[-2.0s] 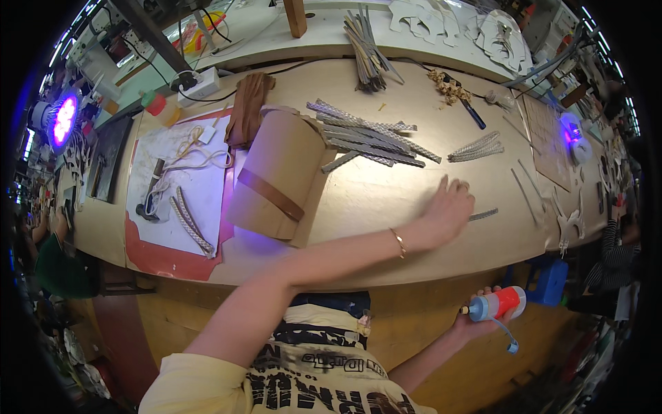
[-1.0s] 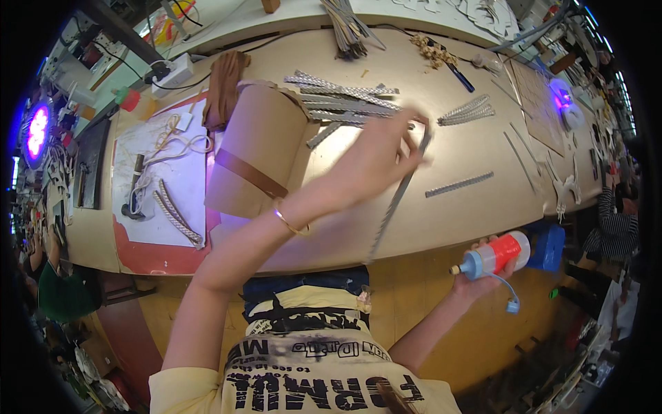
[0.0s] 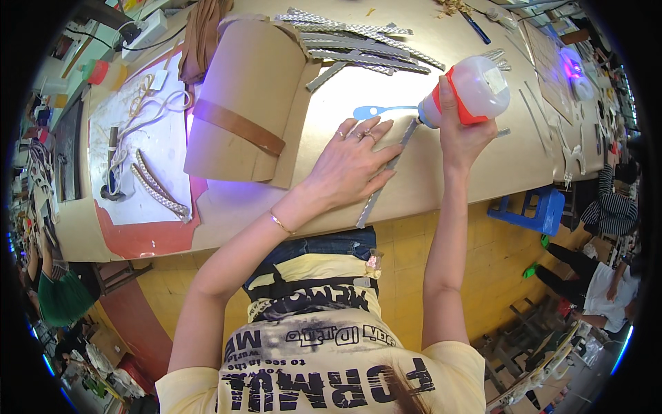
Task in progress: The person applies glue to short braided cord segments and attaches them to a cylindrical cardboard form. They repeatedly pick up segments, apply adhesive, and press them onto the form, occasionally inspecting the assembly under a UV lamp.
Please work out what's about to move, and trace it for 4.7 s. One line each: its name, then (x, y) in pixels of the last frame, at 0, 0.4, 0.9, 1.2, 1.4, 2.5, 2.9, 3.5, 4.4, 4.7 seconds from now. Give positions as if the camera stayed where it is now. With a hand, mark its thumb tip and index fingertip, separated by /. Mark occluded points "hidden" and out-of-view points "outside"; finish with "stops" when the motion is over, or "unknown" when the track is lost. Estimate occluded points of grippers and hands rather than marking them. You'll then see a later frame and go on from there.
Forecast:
glue bottle with red band and blue cap: (465, 95) (463, 98) (457, 113) (457, 119) (457, 112) (432, 165) (417, 189) (408, 209) (468, 97) (454, 92)
left hand: (389, 172)/(397, 148) (388, 185)/(396, 153) (353, 228)/(357, 221) (354, 228)/(359, 220) (353, 228)/(359, 220) (354, 230)/(360, 220) (348, 226)/(345, 227) (355, 228)/(341, 228) (362, 175)/(381, 156) (359, 178)/(382, 158)
right hand: (439, 81)/(460, 80) (439, 85)/(456, 81) (431, 101)/(450, 95) (432, 104)/(448, 100) (434, 101)/(449, 96) (404, 157)/(425, 144) (387, 186)/(408, 169) (382, 206)/(400, 189) (455, 83)/(465, 82) (425, 80)/(447, 78)

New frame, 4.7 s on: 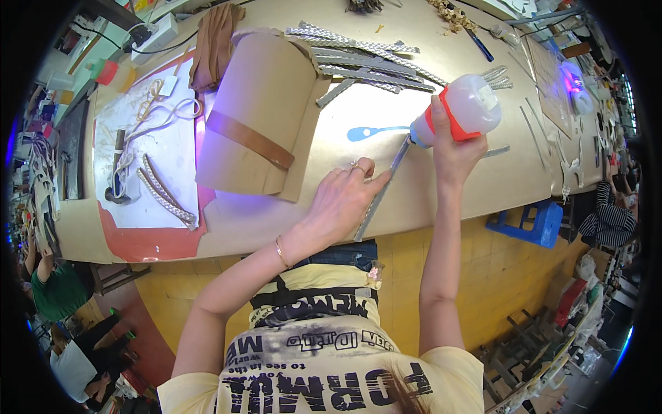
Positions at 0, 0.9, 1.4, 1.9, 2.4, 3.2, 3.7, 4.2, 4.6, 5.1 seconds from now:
glue bottle with red band and blue cap: (458, 112) (514, 199) (520, 202) (527, 233) (524, 227) (514, 220) (490, 146) (476, 129) (515, 169) (467, 125)
flat silver braided strip: (381, 188) (380, 187) (399, 168) (464, 135) (472, 135) stops
flat silver braided strip: hidden hidden hidden hidden hidden (370, 189) (380, 186) (370, 190) (367, 175) (379, 179)
left hand: (363, 193)/(386, 173) (297, 236)/(306, 214) (387, 181)/(402, 140) (454, 139)/(483, 100) (405, 62)/(411, 52) (388, 232)/(399, 223) (387, 205)/(386, 172) (374, 202)/(375, 164) (390, 235)/(403, 200) (379, 229)/(383, 179)
right hand: (431, 100)/(451, 98) (543, 199)/(488, 159) (546, 204)/(504, 164) (547, 240)/(523, 200) (545, 234)/(518, 195) (539, 226)/(513, 192) (503, 138)/(501, 127) (481, 114)/(491, 108) (530, 161)/(526, 150) (458, 109)/(487, 103)

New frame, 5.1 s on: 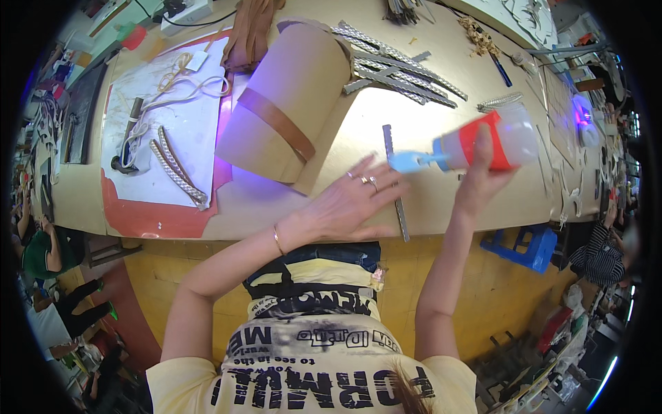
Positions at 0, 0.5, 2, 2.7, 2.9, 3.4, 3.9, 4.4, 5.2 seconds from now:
glue bottle with red band and blue cap: (486, 143) (444, 97) (450, 145) (460, 101) (458, 105) (445, 128) (435, 145) (427, 166) (413, 198)
flat silver braided strip: (396, 183) (396, 190) (396, 185) (391, 170) stops
left hand: (390, 230)/(399, 183) (396, 207)/(398, 161) (385, 261)/(401, 226) (360, 244)/(368, 225) (358, 249)/(366, 228) (356, 248)/(364, 226) (356, 249)/(364, 223) (355, 249)/(363, 225) (346, 239)/(359, 223)
right hand: (481, 127)/(505, 125) (411, 89)/(468, 73) (441, 132)/(474, 123) (428, 93)/(486, 79) (429, 97)/(489, 84) (416, 124)/(469, 106) (409, 144)/(444, 125) (405, 163)/(431, 148) (387, 198)/(416, 178)

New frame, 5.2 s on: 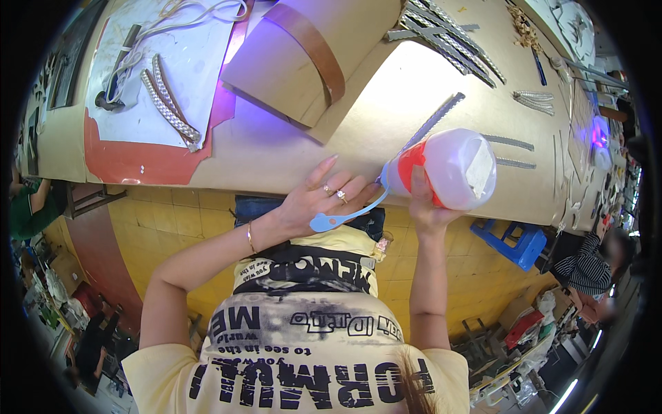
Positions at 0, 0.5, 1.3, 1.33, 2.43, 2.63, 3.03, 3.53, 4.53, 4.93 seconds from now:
glue bottle with red band and blue cap: (442, 170) (497, 169) (466, 153) (464, 154) (523, 104) (518, 92) (498, 108) (465, 128) (66, 162) (57, 153)
flat silver braided strip: (417, 137) (417, 138) (417, 136) (417, 137) (412, 140) (413, 139) (410, 139) (399, 138) stops
left hand: (356, 202)/(374, 186) (358, 212)/(369, 192) (359, 205)/(366, 183) (359, 204)/(365, 182) (369, 185)/(385, 161) (379, 159)/(405, 138) (378, 156)/(404, 136) (384, 138)/(394, 117) (70, 159)/(61, 165) (61, 154)/(51, 157)
right hand: (414, 164)/(449, 150) (521, 168)/(505, 150) (447, 141)/(483, 137) (443, 143)/(480, 137) (506, 90)/(538, 106) (488, 79)/(532, 94) (472, 99)/(511, 105) (497, 135)/(489, 115) (495, 110)/(500, 101) (510, 118)/(518, 116)

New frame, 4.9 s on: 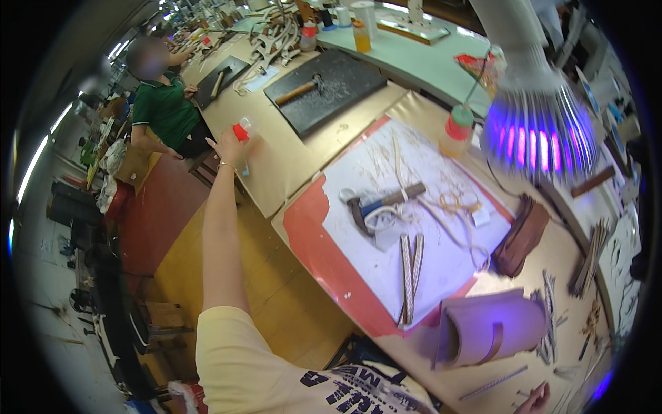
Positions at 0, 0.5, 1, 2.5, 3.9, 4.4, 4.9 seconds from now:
glue bottle with red band and blue cap: (240, 132) (240, 129) (240, 126) (234, 104) stops
pair of braided straps with brown edges: (410, 279) (410, 279) (410, 279) (410, 279) (470, 244) (472, 244) (472, 253)
left hand: (244, 141)/(234, 128) (243, 136)/(228, 122) (246, 140)/(230, 121) (413, 274)/(396, 250) (464, 278)/(463, 263) (463, 277)/(462, 265) (460, 284)/(458, 274)
right hand: (542, 384)/(548, 381) (552, 361)/(559, 363) (558, 359)/(562, 361) (486, 366)/(489, 368) (481, 242)/(473, 234) (483, 241)/(474, 234) (483, 251)/(474, 240)

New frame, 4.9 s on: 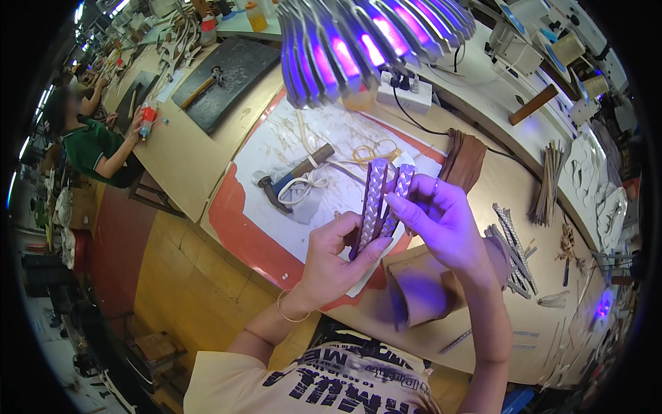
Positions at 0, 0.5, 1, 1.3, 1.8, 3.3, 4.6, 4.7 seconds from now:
flat silver braided strip: (460, 338) (460, 338) (460, 338) (460, 338) (473, 327) (416, 137) hidden hidden
pair of braided straps with brown edges: (381, 208) (366, 217) (339, 241) (336, 239) (339, 254) stops
left hand: (385, 242)/(380, 232) (368, 243)/(364, 234) (342, 235)/(337, 235) (338, 233)/(331, 224) (325, 231)/(318, 208) (362, 177)/(385, 178) (369, 145)/(372, 141) (364, 141)/(370, 134)
right hand: (392, 203)/(382, 193) (512, 260)/(509, 253) (496, 323)/(493, 326) (492, 310)/(499, 317) (490, 310)/(498, 315) (454, 71)/(454, 66) (487, 93)/(497, 88) (474, 105)/(483, 97)

